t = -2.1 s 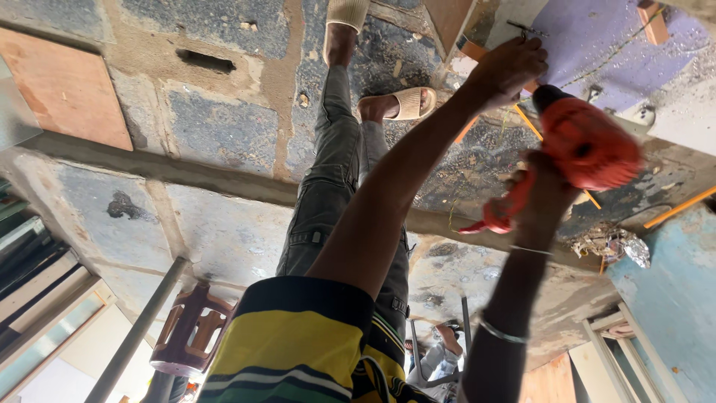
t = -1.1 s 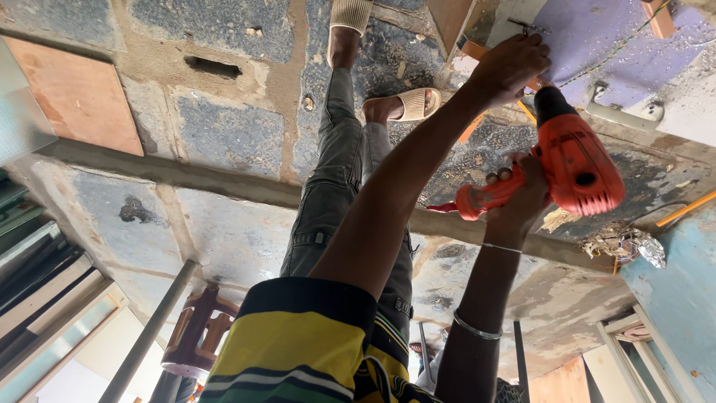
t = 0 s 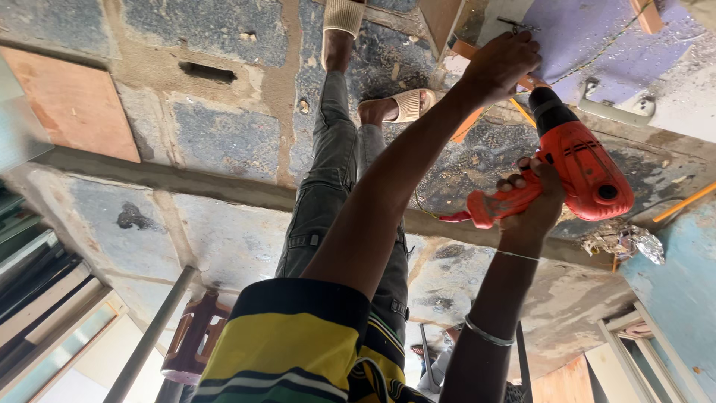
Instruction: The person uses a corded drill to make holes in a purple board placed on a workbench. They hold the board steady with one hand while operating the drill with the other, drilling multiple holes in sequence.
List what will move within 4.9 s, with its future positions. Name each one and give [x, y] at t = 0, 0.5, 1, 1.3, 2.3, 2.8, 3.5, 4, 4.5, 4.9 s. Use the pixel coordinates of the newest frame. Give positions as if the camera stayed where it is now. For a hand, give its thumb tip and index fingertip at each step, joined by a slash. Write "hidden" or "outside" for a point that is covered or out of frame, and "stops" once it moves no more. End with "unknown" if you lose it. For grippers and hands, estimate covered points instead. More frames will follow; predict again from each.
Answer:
red corded drill: [574, 166] [553, 135] [598, 162] [579, 164] [598, 162] [554, 164] [589, 167] [544, 152] [596, 157] [569, 187]
right hand: [541, 163]/[542, 159] [504, 144]/[523, 142] [578, 164]/[566, 150] [545, 164]/[542, 161] [563, 164]/[563, 159] [510, 153]/[515, 154] [569, 164]/[561, 157] [495, 148]/[509, 148] [560, 162]/[559, 154] [537, 183]/[538, 178]

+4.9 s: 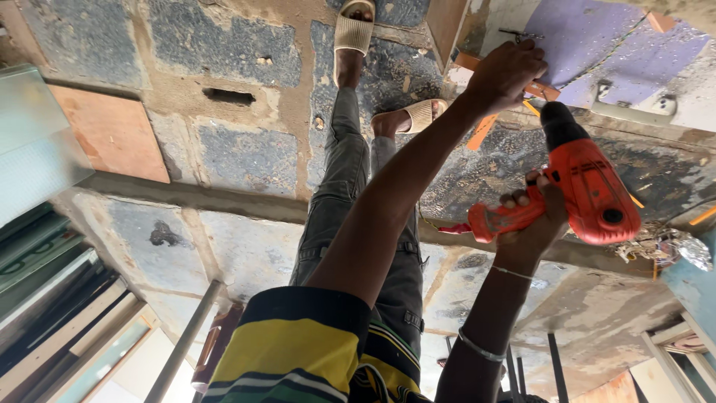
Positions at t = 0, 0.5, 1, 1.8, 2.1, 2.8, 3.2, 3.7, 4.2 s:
red corded drill: [580, 186] [585, 229] [583, 236] [569, 226] [565, 227] [563, 219] [563, 223] [554, 243] [552, 236]
short orange-brown wood-look profile strip: [507, 76] [511, 76] [511, 73] [492, 96] [495, 97] [512, 82] [511, 83] [505, 75] [490, 73]
left hand: [521, 87]/[533, 75] [522, 86]/[540, 71] [525, 84]/[544, 68] [513, 73]/[509, 82] [509, 111]/[521, 66] [525, 91]/[531, 86] [518, 89]/[568, 71] [508, 85]/[539, 74] [498, 79]/[516, 66]
right hand: [546, 183]/[547, 179] [558, 234]/[563, 205] [551, 240]/[559, 212] [543, 233]/[546, 205] [537, 231]/[541, 207] [530, 229]/[533, 212] [531, 229]/[535, 212] [518, 250]/[521, 238] [517, 242]/[518, 232]

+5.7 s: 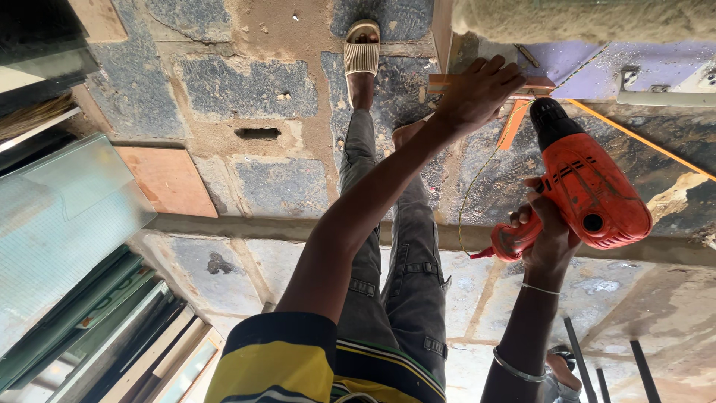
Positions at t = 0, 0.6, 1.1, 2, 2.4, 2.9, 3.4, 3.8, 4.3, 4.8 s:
red corded drill: [583, 185] [581, 185] [595, 171] [600, 155] [599, 150] [590, 147] [584, 152] [580, 149] [603, 149] [609, 144]
short orange-brown wood-look profile strip: [491, 85] [493, 87] [491, 89] [495, 83] [495, 80] [494, 80] [496, 82] [496, 78] [499, 76] [503, 73]
left hand: [499, 107]/[518, 77] [505, 98]/[520, 78] [508, 98]/[521, 81] [513, 89]/[521, 77] [517, 88]/[524, 74] [516, 88]/[524, 73] [514, 88]/[522, 73] [518, 82]/[525, 69] [522, 76]/[527, 65] [520, 76]/[526, 65]
right hand: [533, 197]/[541, 183] [530, 198]/[540, 184] [540, 191]/[549, 176] [549, 183]/[562, 168] [549, 180]/[560, 167] [542, 178]/[552, 168] [536, 181]/[545, 172] [537, 178]/[545, 171] [552, 179]/[563, 163] [558, 177]/[567, 162]

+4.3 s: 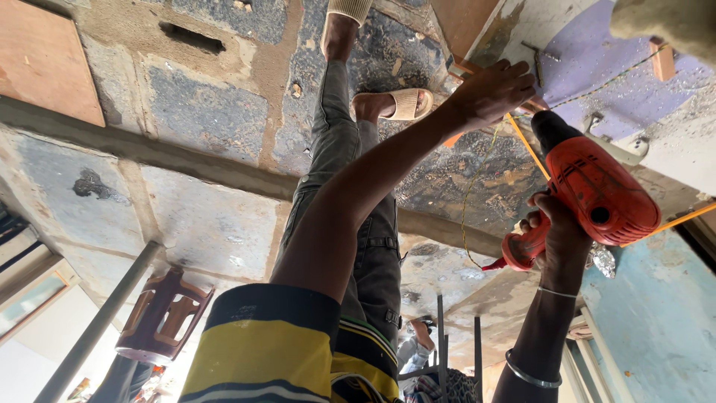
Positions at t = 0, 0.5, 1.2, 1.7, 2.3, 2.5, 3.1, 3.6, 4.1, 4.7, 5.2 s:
red corded drill: [590, 187] [596, 184] [593, 179] [588, 179] [597, 176] [594, 175] [581, 173] [573, 176] [588, 165] [562, 161] [578, 173]
short orange-brown wood-look profile strip: [499, 86] [502, 84] [502, 83] [498, 83] [502, 82] [499, 81] [501, 79] [500, 77] [496, 76] [491, 73] [495, 77]
left hand: [517, 94]/[528, 86] [515, 93]/[526, 85] [513, 92]/[523, 80] [534, 94]/[534, 77] [525, 88]/[535, 74] [524, 90]/[535, 75] [529, 87]/[536, 72] [528, 89]/[536, 72] [527, 85]/[539, 71] [524, 93]/[537, 65] [520, 86]/[540, 70]
right hand: [539, 200]/[549, 188] [545, 199]/[553, 189] [541, 196]/[551, 184] [536, 193]/[547, 183] [543, 192]/[553, 181] [543, 193]/[553, 182] [530, 190]/[540, 182] [525, 192]/[532, 188] [539, 189]/[546, 183] [525, 186]/[557, 174] [531, 192]/[542, 178]

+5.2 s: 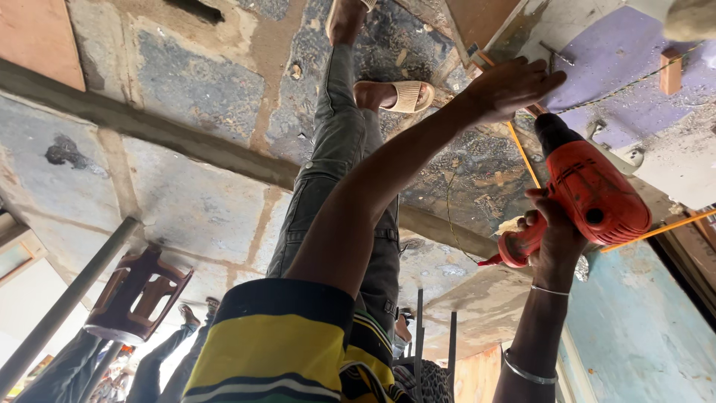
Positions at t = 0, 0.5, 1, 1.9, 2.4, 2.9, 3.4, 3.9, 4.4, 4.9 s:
red corded drill: [586, 188] [596, 191] [599, 179] [591, 209] [593, 208] [596, 207] [598, 200] [590, 188] stops
left hand: [531, 93]/[554, 80] [540, 94]/[563, 78] [533, 97]/[559, 77] [529, 93]/[566, 73] [529, 95]/[568, 76] [530, 94]/[572, 75] [530, 94]/[572, 73] [539, 97]/[572, 74] [528, 96]/[567, 73] [525, 96]/[566, 78]
right hand: [537, 202]/[549, 190] [541, 198]/[554, 186] [544, 189]/[554, 180] [555, 215]/[556, 206] [555, 212]/[557, 202] [556, 211]/[562, 192] [551, 205]/[560, 187] [539, 194]/[547, 189] stops

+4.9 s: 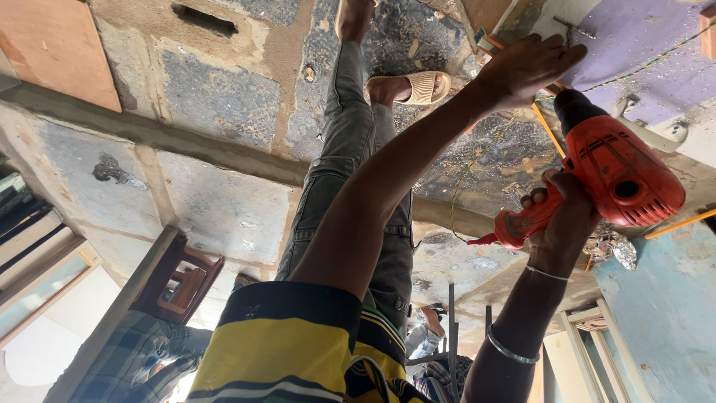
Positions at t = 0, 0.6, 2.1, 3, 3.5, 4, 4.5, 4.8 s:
red corded drill: [612, 165] [613, 168] [621, 169] [615, 170] [596, 232] [586, 231] [588, 236] [596, 217]
short orange-brown wood-look profile strip: [522, 65] [521, 65] [522, 67] [523, 68] [533, 60] [541, 67] [573, 88] [573, 84]
left hand: [538, 77]/[580, 53] [537, 81]/[579, 48] [534, 78]/[578, 49] [536, 82]/[582, 50] [544, 73]/[596, 37] [507, 39]/[551, 21] [542, 72]/[569, 59] [534, 69]/[563, 46]
right hand: [555, 178]/[563, 175] [559, 177]/[563, 173] [564, 182]/[571, 177] [561, 184]/[575, 165] [547, 235]/[558, 212] [539, 235]/[542, 215] [538, 239]/[542, 219] [544, 224]/[554, 202]

